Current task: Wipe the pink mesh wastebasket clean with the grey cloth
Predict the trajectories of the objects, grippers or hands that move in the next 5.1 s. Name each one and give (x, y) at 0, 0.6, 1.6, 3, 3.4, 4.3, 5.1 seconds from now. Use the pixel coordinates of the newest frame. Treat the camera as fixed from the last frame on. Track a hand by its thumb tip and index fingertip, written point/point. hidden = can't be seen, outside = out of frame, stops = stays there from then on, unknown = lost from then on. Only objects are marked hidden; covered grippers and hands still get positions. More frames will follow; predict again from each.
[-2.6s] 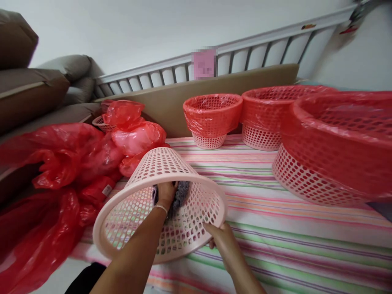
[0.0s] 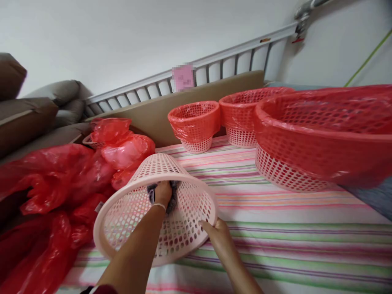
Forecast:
pink mesh wastebasket: (157, 208) (165, 206) (165, 207) (162, 211) (168, 208) (162, 211) (162, 219)
grey cloth: (165, 195) (186, 253) (173, 199) (170, 203) (172, 201) (169, 197) (180, 248)
left hand: (171, 184)/(169, 181) (186, 242)/(190, 233) (178, 185)/(174, 183) (178, 187)/(175, 182) (179, 189)/(175, 188) (176, 181)/(173, 179) (194, 237)/(186, 234)

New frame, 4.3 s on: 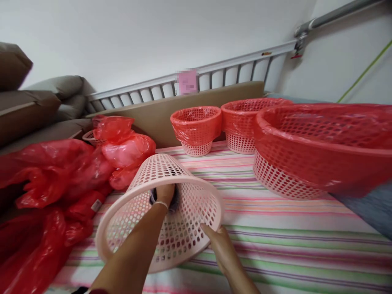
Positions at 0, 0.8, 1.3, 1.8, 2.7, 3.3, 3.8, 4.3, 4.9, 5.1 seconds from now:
pink mesh wastebasket: (160, 211) (161, 219) (164, 216) (166, 213) (152, 220) (159, 217) (153, 230) (153, 219) (151, 225) (153, 220)
grey cloth: (168, 198) (177, 249) (166, 205) (173, 212) (162, 202) (174, 230) (162, 230) (158, 202) (172, 263) (168, 255)
left hand: (175, 182)/(172, 180) (192, 238)/(184, 236) (172, 188)/(169, 183) (186, 198)/(178, 202) (173, 186)/(167, 183) (185, 209)/(177, 213) (172, 203)/(166, 208) (167, 192)/(161, 194) (195, 258)/(183, 255) (186, 235)/(174, 237)
right hand: (201, 223)/(198, 221) (202, 223)/(203, 218) (202, 225)/(201, 221) (203, 223)/(203, 217) (197, 224)/(194, 218) (195, 225)/(194, 219) (195, 223)/(194, 221) (194, 218)/(191, 214) (196, 217)/(196, 212) (198, 221)/(196, 216)

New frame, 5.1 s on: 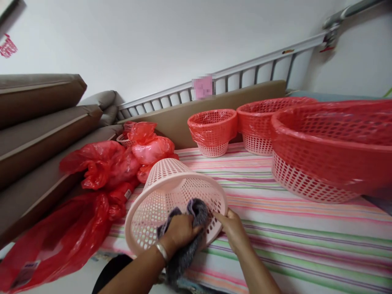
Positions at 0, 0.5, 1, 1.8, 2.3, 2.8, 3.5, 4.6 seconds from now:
pink mesh wastebasket: (175, 206) (172, 203) (177, 204) (176, 199) (183, 198) (180, 201) stops
grey cloth: (187, 235) (175, 194) (194, 239) (179, 192) (194, 218) (180, 199) (185, 211) (186, 195)
left hand: (202, 220)/(191, 222) (185, 184)/(179, 184) (210, 227)/(202, 231) (188, 180)/(182, 181) (205, 204)/(198, 209) (183, 178)/(181, 181) (194, 195)/(188, 198) (189, 182)/(186, 178)
right hand: (213, 210)/(212, 207) (206, 217)/(204, 214) (207, 215)/(206, 209) (210, 200)/(209, 200) (213, 199)/(213, 196) unknown

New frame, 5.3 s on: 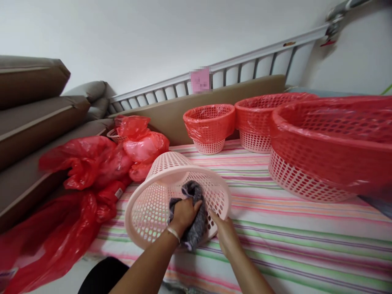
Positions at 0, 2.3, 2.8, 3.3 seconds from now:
pink mesh wastebasket: (176, 200) (181, 193) stops
grey cloth: (192, 214) (186, 217) (190, 207) (192, 199)
left hand: (200, 201)/(192, 206) (158, 207)/(160, 192) (158, 208)/(159, 190) (156, 205)/(158, 190)
right hand: (209, 208)/(208, 205) (181, 210)/(186, 201) unknown

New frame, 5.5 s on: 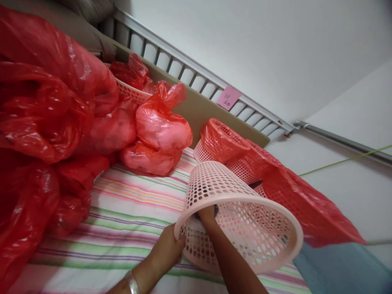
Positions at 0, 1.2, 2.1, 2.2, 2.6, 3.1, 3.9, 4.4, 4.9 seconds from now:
pink mesh wastebasket: (231, 219) (234, 224) (222, 218) (223, 219) (223, 224) (224, 220) (219, 221) stops
grey cloth: (207, 212) (206, 218) (195, 201) (195, 202) (182, 249) (205, 203) (181, 237) (189, 222) (199, 216)
left hand: (186, 235)/(190, 237) (187, 234)/(188, 244) (168, 208)/(170, 213) (169, 208)/(171, 213) (170, 209)/(171, 215) (167, 207)/(170, 211) (166, 203)/(168, 208) stops
right hand: (193, 196)/(194, 193) (198, 204)/(198, 201) (191, 186)/(191, 186) (191, 187)/(191, 187) (180, 238)/(180, 227) (193, 188)/(194, 186) (181, 220)/(180, 215) (208, 205)/(194, 208) (222, 205)/(212, 203)

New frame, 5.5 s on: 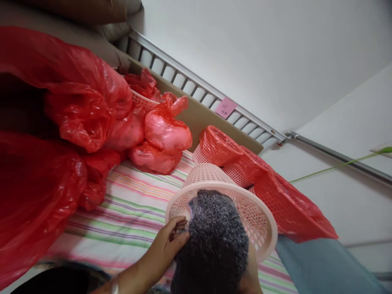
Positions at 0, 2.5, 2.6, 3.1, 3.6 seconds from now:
grey cloth: (211, 243) (177, 280) (179, 280) (182, 283) (186, 252)
left hand: (188, 233)/(190, 221) (185, 279)/(192, 274) (184, 288)/(193, 276) (188, 248)/(189, 234) (193, 236)/(196, 229)

